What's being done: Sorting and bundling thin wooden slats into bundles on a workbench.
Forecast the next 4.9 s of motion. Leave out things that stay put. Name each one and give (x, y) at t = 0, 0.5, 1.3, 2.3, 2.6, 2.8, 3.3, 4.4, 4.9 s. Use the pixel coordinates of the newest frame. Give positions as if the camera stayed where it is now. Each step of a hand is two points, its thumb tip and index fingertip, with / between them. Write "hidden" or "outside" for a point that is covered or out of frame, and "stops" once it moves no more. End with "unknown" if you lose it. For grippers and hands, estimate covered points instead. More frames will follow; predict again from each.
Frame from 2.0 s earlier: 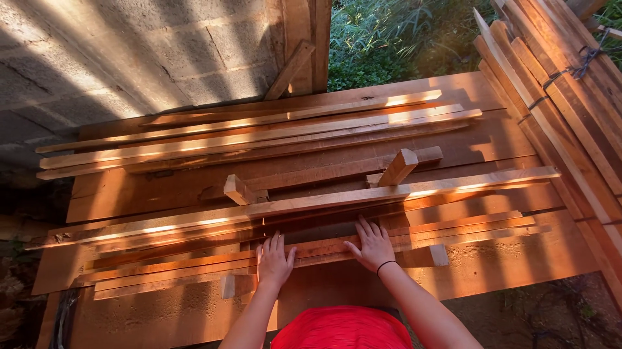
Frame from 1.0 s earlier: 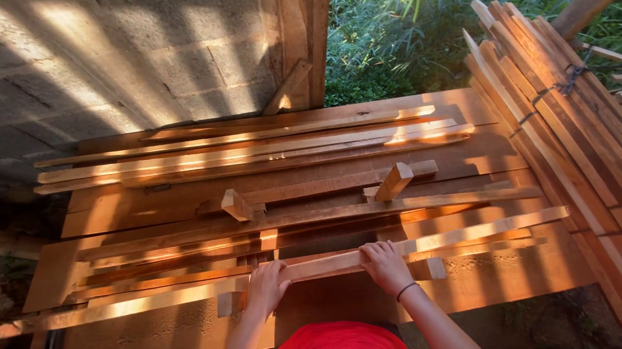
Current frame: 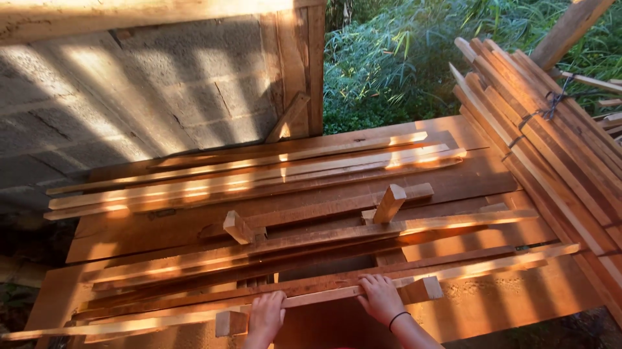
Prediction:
tan wooden slat: (313, 240) (313, 240) (313, 240) (313, 240) (313, 240) (313, 240) (314, 269) (318, 290) (315, 291)
left hand: (281, 309)/(283, 300) (286, 309)/(286, 294) (296, 284)/(293, 285) (296, 277)/(286, 264) (295, 278)/(283, 256) (301, 279)/(286, 253) (305, 278)/(295, 269) (305, 291)/(300, 286) (303, 293)/(299, 293)

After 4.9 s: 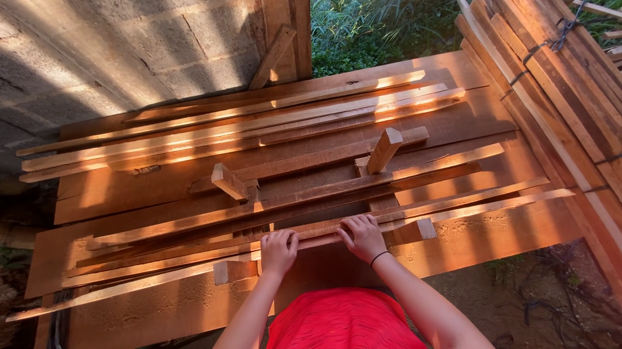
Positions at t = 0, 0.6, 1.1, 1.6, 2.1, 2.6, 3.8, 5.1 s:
orange-brown wooden slat: (296, 198) (296, 198) (296, 198) (303, 214) (303, 214) (301, 220) stops
short tapered wooden slat: hidden hidden hidden (302, 194) (302, 194) (302, 194) (303, 192) (310, 208)
left hand: (297, 234)/(293, 234) (289, 217)/(285, 212) (302, 220)/(280, 191) (293, 213)/(283, 212) (292, 214)/(284, 213) (293, 223)/(287, 219) (277, 203)/(277, 210) (286, 208)/(278, 210)
right hand: (338, 231)/(341, 222) (341, 204)/(345, 200) (331, 210)/(340, 178) (338, 203)/(346, 200) (337, 205)/(342, 195) (339, 218)/(350, 211) (340, 196)/(346, 196) (332, 202)/(343, 198)

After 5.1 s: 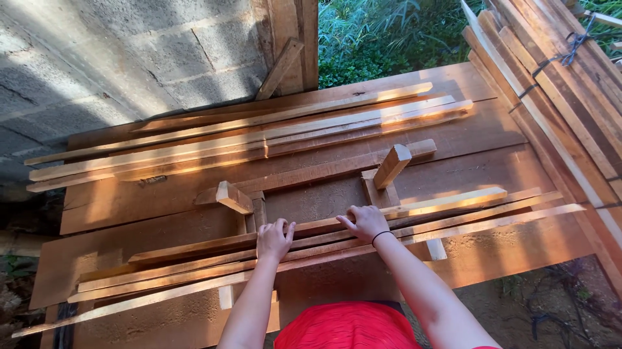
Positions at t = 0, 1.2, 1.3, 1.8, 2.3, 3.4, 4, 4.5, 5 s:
long pale wooden slat: (315, 260) (315, 255) (314, 255) (312, 222) (319, 205) (311, 208) stops
tan wooden slat: (315, 251) (315, 246) (314, 246) (313, 232) (313, 221) (317, 241) (319, 248) (322, 251) (326, 250)
left hand: (293, 226)/(285, 228) (302, 268)/(299, 229) (296, 265)/(298, 231) (297, 230)/(288, 209) (293, 222)/(277, 205) (308, 252)/(301, 240) (306, 259)/(304, 245) stops
right hand: (341, 221)/(351, 216) (351, 258)/(340, 223) (351, 257)/(341, 224) (344, 227)/(343, 202) (341, 211)/(346, 193) (338, 248)/(342, 232) (349, 252)/(345, 237) (350, 252)/(347, 240) (346, 256)/(344, 239)

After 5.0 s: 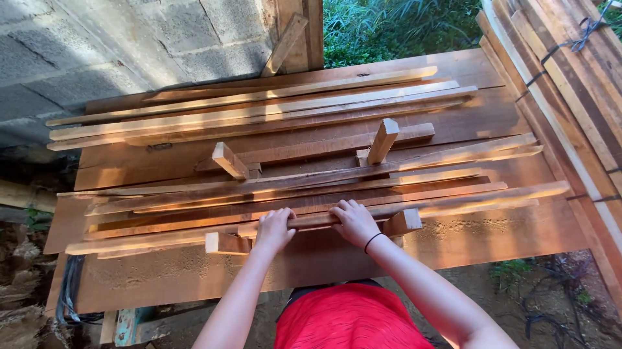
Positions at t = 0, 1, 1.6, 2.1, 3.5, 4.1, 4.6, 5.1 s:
left hand: (293, 231)/(292, 217) (292, 219)/(291, 216) (294, 223)/(291, 226) (296, 242)/(294, 223) (292, 244)/(288, 220) (297, 245)/(290, 221) (288, 212)/(285, 212) (285, 218)/(283, 218)
right hand: (335, 227)/(334, 211) (332, 226)/(335, 212) (329, 231)/(339, 219) (337, 236)/(336, 219) (340, 237)/(337, 215) (338, 238)/(334, 215) (331, 214)/(334, 207) (338, 216)/(343, 209)

